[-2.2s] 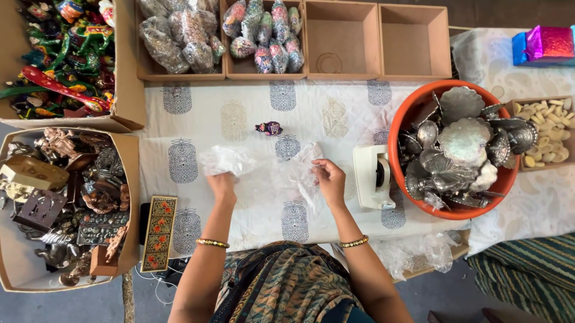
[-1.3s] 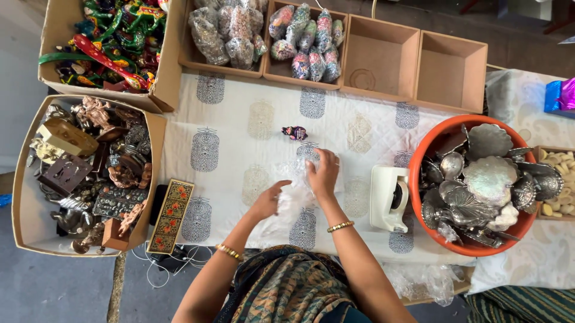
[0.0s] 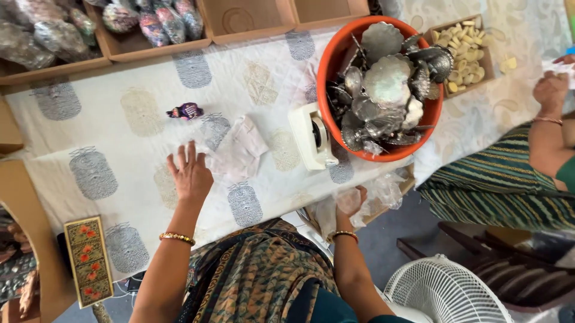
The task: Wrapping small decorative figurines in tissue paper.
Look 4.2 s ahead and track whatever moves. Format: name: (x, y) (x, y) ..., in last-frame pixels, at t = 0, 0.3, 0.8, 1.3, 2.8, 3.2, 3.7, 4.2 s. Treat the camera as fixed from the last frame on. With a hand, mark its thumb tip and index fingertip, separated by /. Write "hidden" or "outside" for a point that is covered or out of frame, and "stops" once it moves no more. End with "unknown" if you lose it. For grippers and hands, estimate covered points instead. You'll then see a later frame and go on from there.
small purple painted figurine: (185, 111) (185, 111) (185, 111) (185, 111) (185, 111) (185, 111) (184, 115) (190, 152)
small clear wrapping sheet: (199, 154) (187, 159) (184, 156) (182, 152) (210, 164) (198, 158) (196, 158) (186, 165)
crumpled bunch of translucent wrap: (346, 203) (343, 209) (335, 210) (340, 208) (304, 247) stops
white cloth: (239, 150) (239, 150) (239, 150) (239, 150) (239, 150) (234, 155) (246, 139) (246, 139)
left hand: (204, 167)/(203, 155) (200, 167)/(202, 158) (205, 171)/(196, 150) (204, 172)/(203, 147) (196, 174)/(204, 157) (200, 182)/(190, 148) (205, 178)/(209, 154) (208, 181)/(201, 156)
right hand: (376, 202)/(387, 197) (332, 189)/(342, 181) (331, 220)/(342, 208) (321, 203)/(325, 189) (222, 170)/(198, 143) (247, 146)/(236, 132) (193, 127)/(176, 104) (182, 161)/(182, 145)

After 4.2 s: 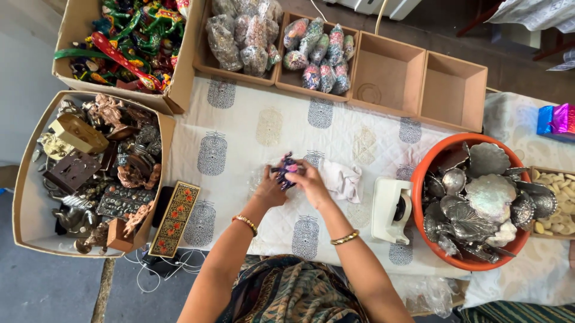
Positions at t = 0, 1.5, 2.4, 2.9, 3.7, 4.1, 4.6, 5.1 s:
small purple painted figurine: (287, 171) (291, 184) (288, 186) (289, 185) (286, 184) (285, 188) (290, 186) (289, 181)
small clear wrapping sheet: (277, 179) (288, 186) (288, 188) (289, 188) (286, 188) (285, 188) (290, 188) (289, 183)
left hand: (287, 201)/(291, 178) (287, 181)/(288, 178) (286, 172)/(288, 174) (283, 188)/(288, 179) (277, 172)/(281, 171) (281, 164)/(283, 164) (282, 181)/(285, 179) (280, 192)/(289, 184)
right hand: (289, 176)/(292, 164) (288, 191)/(295, 178) (292, 187)/(294, 182) (296, 185)/(292, 175) (290, 188)/(286, 177) (288, 194)/(286, 179) (289, 187)/(300, 172) (297, 187)/(297, 186)

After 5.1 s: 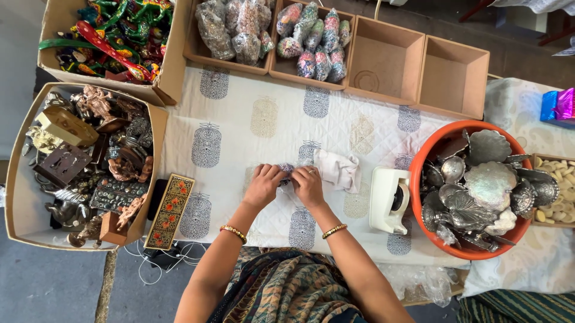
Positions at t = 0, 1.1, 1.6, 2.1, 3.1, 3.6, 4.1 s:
left hand: (276, 181)/(284, 173) (285, 187)/(284, 174) (286, 175)/(286, 171) (288, 176)/(291, 167) (285, 175)/(289, 165) (285, 176)/(285, 168) (274, 176)/(267, 146)
right hand: (292, 177)/(292, 176) (291, 175)/(290, 174) (294, 172)/(293, 166) (296, 170)/(298, 150) (298, 180)/(289, 168) (297, 177)/(290, 171) (287, 174)/(283, 172)

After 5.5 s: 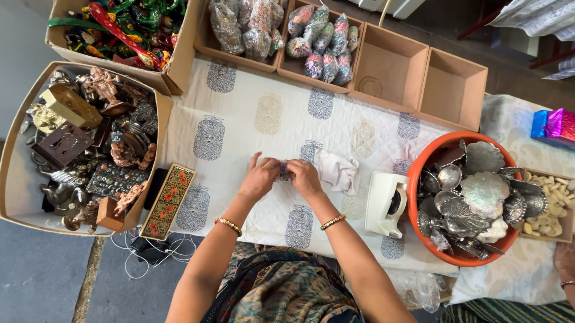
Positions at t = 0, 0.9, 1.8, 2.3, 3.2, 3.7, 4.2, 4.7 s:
left hand: (274, 175)/(277, 174) (276, 167)/(276, 162) (266, 175)/(264, 170) (277, 172)/(279, 163) (276, 169)/(278, 166) (273, 180)/(285, 161) (289, 183)/(288, 165) (284, 178)/(274, 155)
right hand: (291, 170)/(287, 168) (281, 177)/(284, 171) (281, 176)/(287, 167) (284, 175)/(286, 161) (282, 174)/(288, 162) (289, 176)/(293, 160) (290, 166)/(291, 165) (290, 165)/(288, 165)

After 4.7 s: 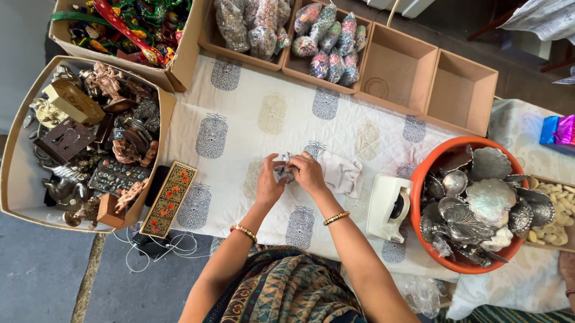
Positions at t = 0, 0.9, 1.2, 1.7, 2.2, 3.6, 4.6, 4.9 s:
left hand: (285, 178)/(276, 155) (282, 169)/(285, 167) (285, 170)/(289, 168) (278, 170)/(281, 160) (282, 166)/(285, 164) (288, 173)/(286, 164) (286, 172)/(285, 163) (288, 170)/(285, 156)

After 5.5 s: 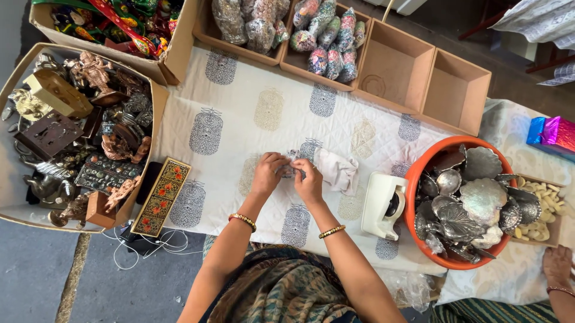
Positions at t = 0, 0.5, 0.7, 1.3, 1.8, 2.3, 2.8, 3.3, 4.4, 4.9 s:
piece of clear tape: hidden hidden hidden hidden (392, 237) (385, 243) (347, 238) (293, 170) (294, 164) (295, 165)
left hand: (285, 170)/(288, 160) (286, 171)/(289, 164) (287, 173)/(291, 166) (288, 168)/(291, 165) (287, 170)/(290, 164) (286, 172)/(289, 167) (291, 167)/(289, 165) (290, 173)/(288, 170) (293, 175)/(289, 173) (294, 173)/(288, 166)
right hand: (299, 169)/(296, 162) (301, 178)/(294, 171) (325, 191)/(322, 186) (394, 228)/(395, 227) (396, 241)/(394, 241) (383, 246)/(385, 244) (348, 242)/(348, 241) (298, 173)/(296, 171) (297, 170)/(300, 156) (294, 167)/(303, 163)

